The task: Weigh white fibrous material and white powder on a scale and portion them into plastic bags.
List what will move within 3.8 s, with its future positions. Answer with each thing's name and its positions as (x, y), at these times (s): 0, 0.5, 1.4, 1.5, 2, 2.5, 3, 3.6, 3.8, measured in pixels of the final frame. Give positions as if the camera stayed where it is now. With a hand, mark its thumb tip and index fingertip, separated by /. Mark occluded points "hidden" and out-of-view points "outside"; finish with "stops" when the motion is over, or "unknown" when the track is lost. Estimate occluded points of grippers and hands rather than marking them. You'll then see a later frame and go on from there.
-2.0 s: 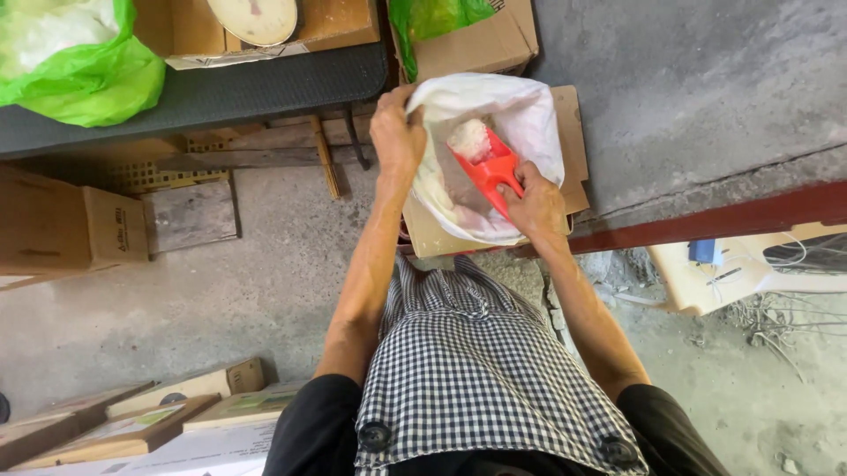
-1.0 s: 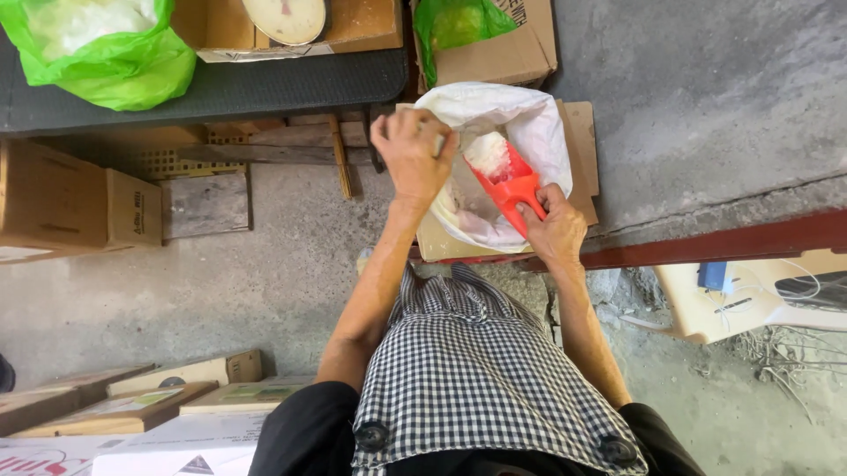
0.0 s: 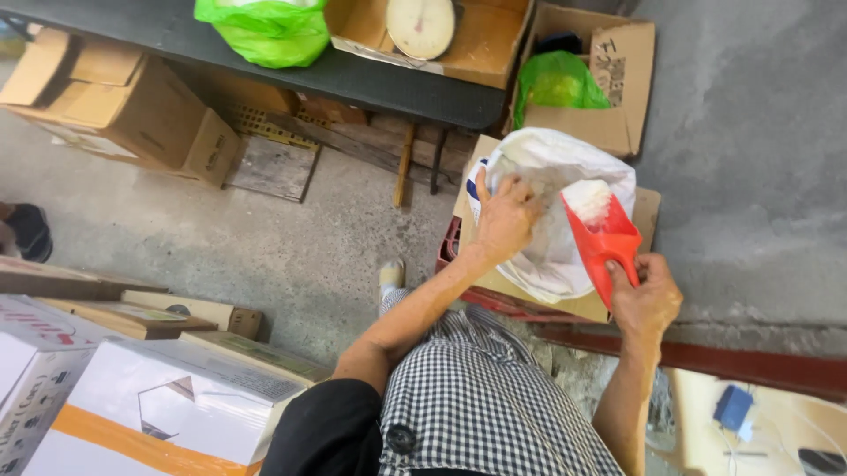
red plastic scoop: (602, 237) (595, 214) (480, 118) (465, 108) (443, 31) outside outside outside outside
left hand: (530, 218)/(541, 205) (510, 219)/(526, 185) (365, 179)/(349, 148) (358, 181)/(341, 152) (363, 156)/(347, 128) (387, 12)/outside outside outside outside
right hand: (611, 264)/(636, 265) (603, 243)/(622, 251) (494, 145)/(513, 145) (481, 137)/(500, 138) (459, 54)/(476, 53) outside outside outside outside

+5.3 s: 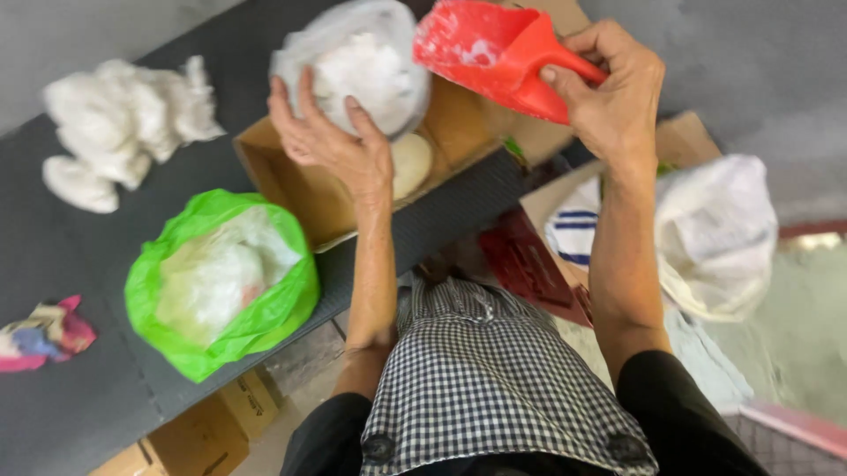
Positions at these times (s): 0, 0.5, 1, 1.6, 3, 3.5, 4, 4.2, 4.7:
red plastic scoop: (496, 56) (839, 212) (715, 248) (667, 216) (755, 241) (768, 217) (604, 141) (520, 108) (379, 42)
white sack with blue stripes: (688, 238) (688, 238) (687, 215) (694, 225) (665, 213) stops
left hand: (352, 97)/(301, 72) (615, 165)/(605, 135) (663, 220)/(648, 179) (651, 227)/(641, 182) (581, 197)/(580, 177) (644, 242)/(655, 233) (512, 185)/(497, 168) (425, 165)/(405, 151) (302, 102)/(287, 99)
right hand: (553, 73)/(567, 52) outside (730, 269)/(757, 249) (677, 238)/(697, 215) (779, 270)/(805, 265) (788, 243)/(809, 235) (646, 157)/(666, 142) (563, 118)/(579, 87) (400, 43)/(408, 12)

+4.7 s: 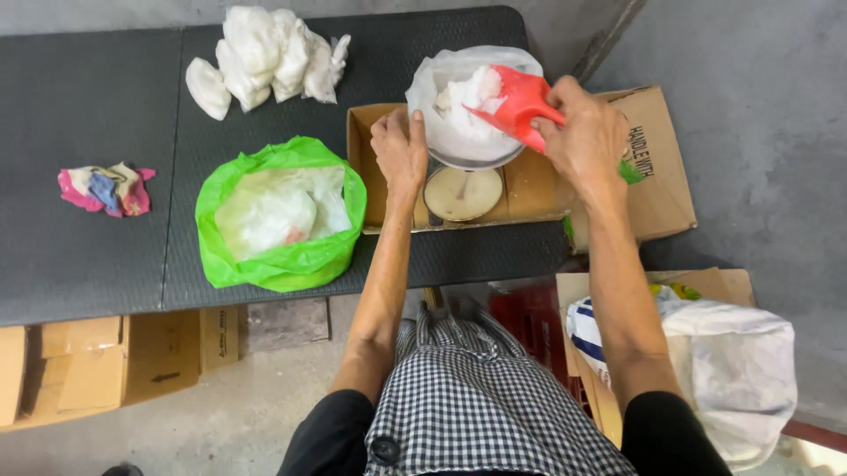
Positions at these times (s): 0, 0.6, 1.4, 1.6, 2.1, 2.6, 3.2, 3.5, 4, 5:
red plastic scoop: (513, 106) (491, 88) (550, 133) (609, 184) (793, 440) (718, 399) stops
left hand: (417, 117)/(404, 107) (420, 103)/(411, 89) (464, 136)/(451, 105) (527, 184)/(530, 168) (686, 342)/(687, 344) (792, 452)/(788, 405) (727, 358)/(736, 351) (821, 411)/(837, 370) (735, 358)/(745, 353) (466, 202)/(452, 180)
right hand: (534, 118)/(557, 99) (529, 93)/(515, 94) (580, 171)/(604, 165) (647, 232)/(678, 235) outside (757, 381)/(729, 355) (790, 418)/(766, 384) (785, 393)/(754, 354) (805, 436)/(787, 393) (590, 193)/(599, 174)

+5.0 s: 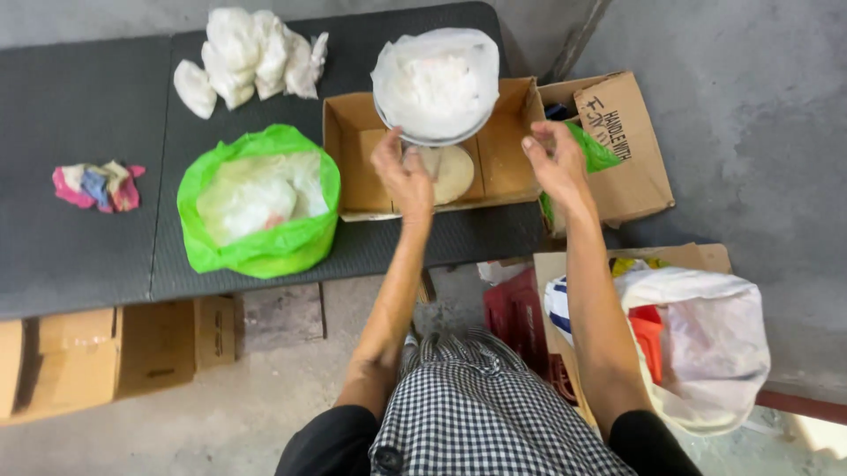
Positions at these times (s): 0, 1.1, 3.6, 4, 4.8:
translucent plastic bag of white powder: (437, 82) (445, 75) (407, 46) (418, 38) (428, 71)
left hand: (413, 152)/(398, 130) (390, 69)/(387, 67) outside (425, 95)/outside (463, 96)/(438, 49)
right hand: (526, 142)/(535, 126) (509, 9)/(516, 5) outside outside outside

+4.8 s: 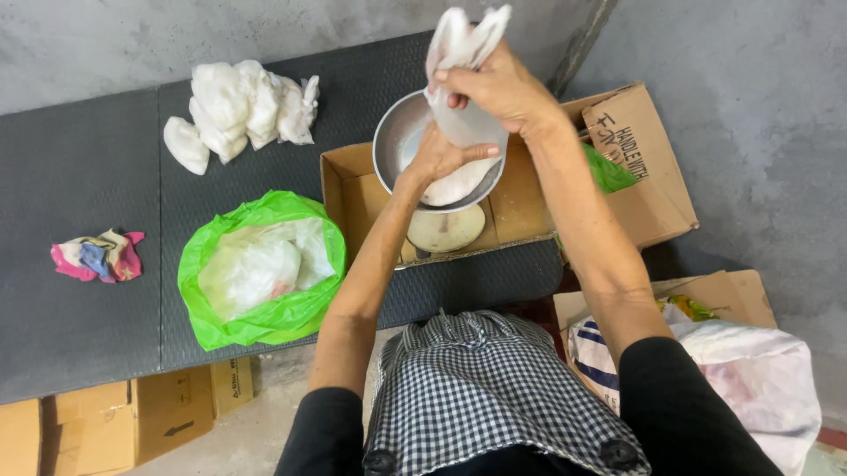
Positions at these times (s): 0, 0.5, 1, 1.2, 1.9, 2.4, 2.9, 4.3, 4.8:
translucent plastic bag of white powder: (463, 139) (463, 140) (468, 149) (467, 150) (463, 129) (470, 131) (443, 145) (451, 148) (463, 165)
left hand: (497, 156)/(467, 106) (470, 124)/(470, 106) (486, 156)/(473, 128) (468, 143)/(473, 122) (446, 161)/(438, 110) (484, 160)/(452, 83) (457, 144)/(448, 114) (451, 122)/(451, 121) (444, 132)/(451, 126)
right hand: (438, 74)/(434, 67) (513, 33)/(519, 19) (573, 65)/(586, 37) (519, 120)/(511, 47) (506, 97)/(497, 87) (505, 126)/(487, 108) (536, 120)/(523, 125) (484, 123)/(477, 117) (459, 162)/(455, 136)

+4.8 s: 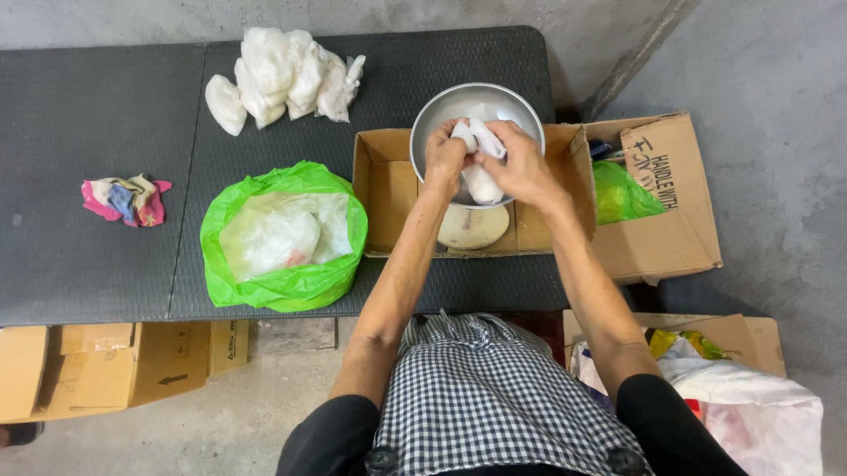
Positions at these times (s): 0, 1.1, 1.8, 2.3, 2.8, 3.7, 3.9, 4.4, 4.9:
left hand: (466, 128)/(473, 123) (473, 142)/(474, 147) (472, 155)/(477, 136) (463, 141)/(462, 138) (466, 150)/(458, 130) (485, 156)/(466, 134) (484, 147)/(468, 133) (481, 154)/(464, 93) (477, 150)/(471, 139)
right hand: (478, 157)/(477, 132) (488, 130)/(494, 120) (481, 140)/(489, 138) (511, 138)/(517, 137) (488, 169)/(499, 144) (486, 155)/(495, 150) (495, 153)/(504, 147) (495, 139)/(497, 98) (487, 154)/(496, 128)

